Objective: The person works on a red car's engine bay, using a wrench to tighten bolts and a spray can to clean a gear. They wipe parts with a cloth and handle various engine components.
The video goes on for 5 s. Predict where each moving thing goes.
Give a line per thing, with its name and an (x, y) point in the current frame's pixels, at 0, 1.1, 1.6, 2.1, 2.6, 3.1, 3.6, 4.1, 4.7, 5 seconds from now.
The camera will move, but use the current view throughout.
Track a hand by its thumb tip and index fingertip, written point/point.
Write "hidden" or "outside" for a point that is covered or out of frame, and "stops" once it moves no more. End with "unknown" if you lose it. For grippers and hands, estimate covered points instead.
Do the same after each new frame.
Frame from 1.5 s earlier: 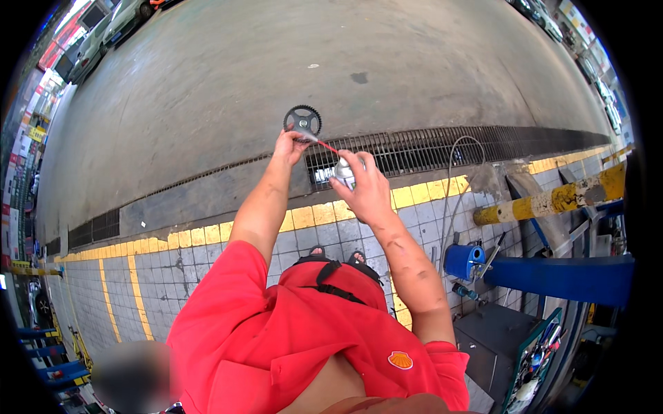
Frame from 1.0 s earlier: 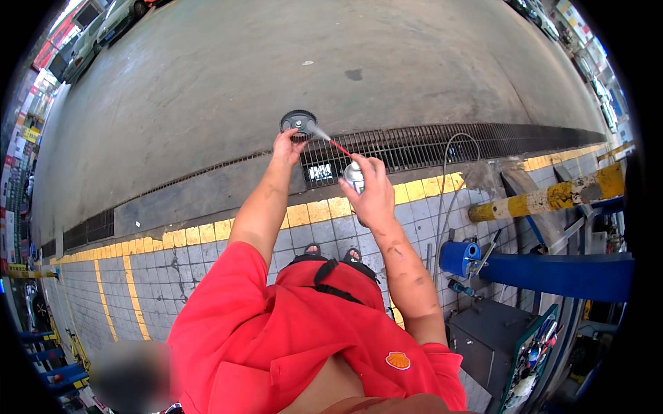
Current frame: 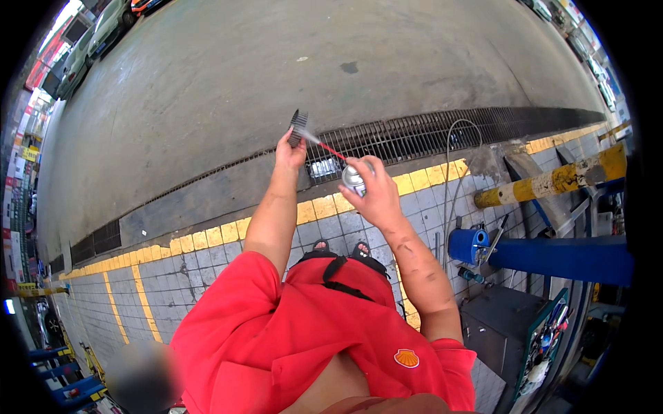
black toothed timing gear: (297, 128) (307, 125) (300, 126) (308, 141) (299, 145) (260, 200) (238, 297) (255, 343) (379, 333) (440, 317)
spray can with red straw: (355, 180) (359, 173) (346, 174) (354, 145) (371, 145) (333, 186) (277, 298) (257, 348) (213, 272) (215, 310)
left hand: (288, 128)/(291, 126) (302, 131)/(314, 127) (296, 131)/(288, 127) (307, 140)/(297, 132) (301, 156)/(293, 148) (271, 212)/(260, 203) (231, 304)/(234, 302) (258, 355)/(255, 348) (386, 369)/(395, 364) (451, 332)/(455, 316)
right hand: (345, 184)/(354, 156) (346, 182)/(353, 156) (334, 183)/(340, 157) (343, 152)/(346, 129) (367, 157)/(360, 135) (333, 200)/(316, 181) (284, 306)/(261, 300) (265, 351)/(246, 353) (212, 288)/(199, 288) (218, 323)/(203, 327)

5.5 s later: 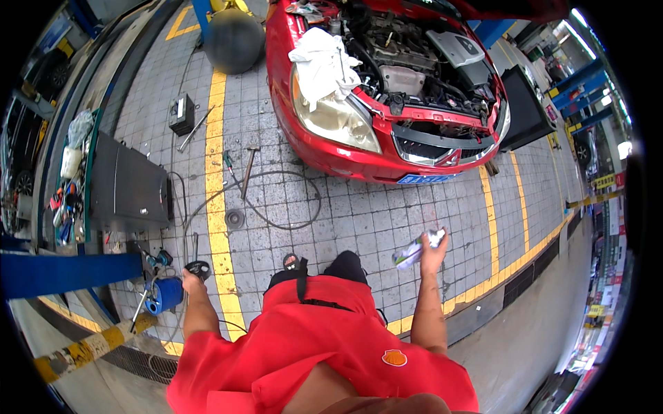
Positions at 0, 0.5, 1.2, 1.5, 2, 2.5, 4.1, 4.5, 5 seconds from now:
black toothed timing gear: (197, 271) (306, 58) (320, 59) (325, 53) (318, 60) (320, 60) (318, 57) (306, 48) (302, 8)
spray can with red straw: (416, 249) (430, 129) (418, 72) (398, 62) (394, 58) (378, 51) (451, 116) (445, 119) (445, 105)
left hand: (181, 267)/(192, 275) (293, 43)/(299, 51) (318, 52)/(310, 43) (327, 57)/(327, 43) (327, 67)/(330, 53) (328, 68)/(331, 54) (325, 59)/(321, 52) (307, 37)/(309, 43) (307, 4)/(306, 2)
right hand: (425, 235)/(443, 228) (439, 128)/(453, 127) (430, 89)/(452, 87) (412, 85)/(439, 86) (395, 81)/(407, 73) (375, 61)/(377, 52) (466, 117)/(464, 119) (460, 119)/(458, 125) (463, 124)/(463, 130)

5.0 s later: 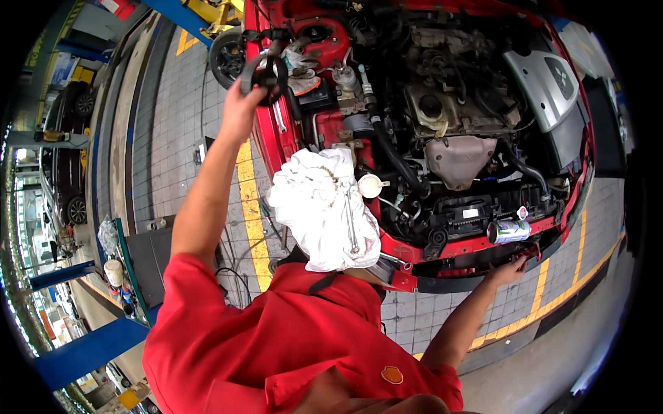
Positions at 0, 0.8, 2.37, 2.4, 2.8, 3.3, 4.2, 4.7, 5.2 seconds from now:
black toothed timing gear: (264, 80) (297, 51) (296, 52) (296, 52) hidden hidden hidden hidden hidden
white cloth: (324, 209) (324, 209) (223, 242) (218, 237) (244, 167) (268, 162) (342, 155) (405, 155) hidden
silver L-shaped socket wrench: (350, 226) (366, 222) (346, 240) (346, 240) hidden hidden hidden hidden hidden
left hand: (263, 87)/(263, 72) (291, 69)/(304, 47) (206, 224)/(196, 206) (204, 211)/(199, 194) (220, 160)/(224, 156) (244, 151)/(251, 149) (295, 149)/(300, 147) (295, 140)/(300, 139) (298, 139)/(302, 138)
right hand: (522, 252)/(522, 250) (361, 233)/(368, 223) (225, 256)/(228, 230) (220, 247)/(224, 228) (249, 190)/(254, 189) (288, 158)/(292, 160) (385, 157)/(390, 155) (399, 153)/(409, 160) (424, 160)/(430, 161)

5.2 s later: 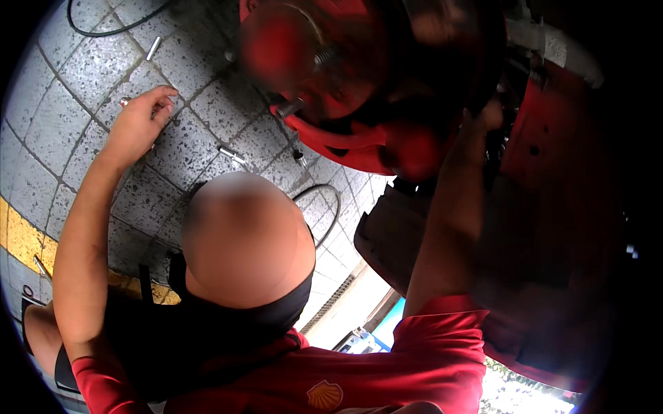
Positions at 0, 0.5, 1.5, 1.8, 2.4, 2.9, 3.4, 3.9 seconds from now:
left hand: (171, 107)/(176, 94) (185, 105)/(188, 94) (170, 98)/(173, 87) (172, 94)/(176, 84) (169, 86)/(172, 78) (164, 91)/(167, 84) (173, 92)/(176, 85) (174, 94)/(176, 86)
right hand: (484, 98)/(491, 101) (487, 100)/(496, 103) (484, 96)/(486, 98) (489, 99)/(493, 101) (490, 103)/(496, 106) (500, 104)/(507, 108) (495, 95)/(508, 102) (491, 93)/(494, 98)

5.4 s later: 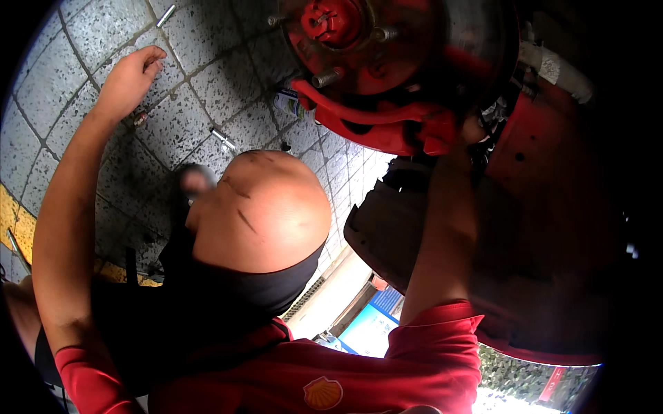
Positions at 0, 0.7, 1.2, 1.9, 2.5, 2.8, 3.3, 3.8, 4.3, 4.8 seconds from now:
spray can with red straw: hidden hidden (600, 312) (520, 179) (538, 224) (564, 299) (581, 285) (590, 268) (599, 261) (603, 255)
left hand: (156, 63)/(159, 58) (29, 274)/(26, 234) unknown
right hand: (475, 105)/(485, 113) (356, 165)/(353, 162) outside (513, 175)/(502, 175) (531, 209)/(527, 203) (538, 280)/(540, 257) (569, 253)/(581, 236) (572, 237)/(585, 219) (575, 233)/(586, 213) (576, 230)/(588, 211)

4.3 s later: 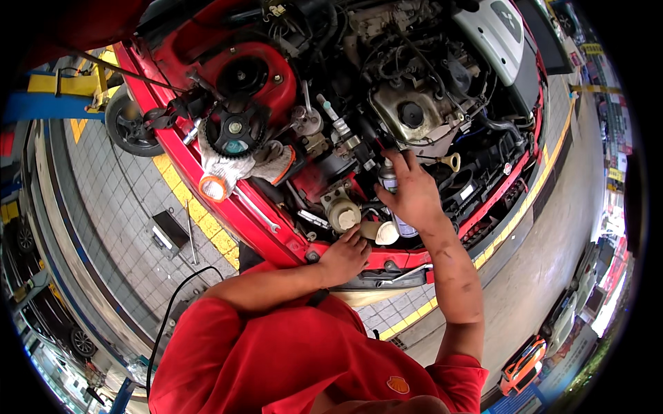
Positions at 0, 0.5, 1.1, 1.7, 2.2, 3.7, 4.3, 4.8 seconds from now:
spray can with red straw: (397, 197) (399, 179) (405, 222) (412, 228) (422, 227) (439, 222) (418, 215) (419, 212)
right hand: (382, 188)/(388, 153) (388, 183)/(392, 147) (393, 213)/(403, 184) (403, 215)/(412, 186) (402, 212)/(409, 183) (407, 214)/(414, 186) (408, 210)/(411, 180) (408, 207)/(412, 179)

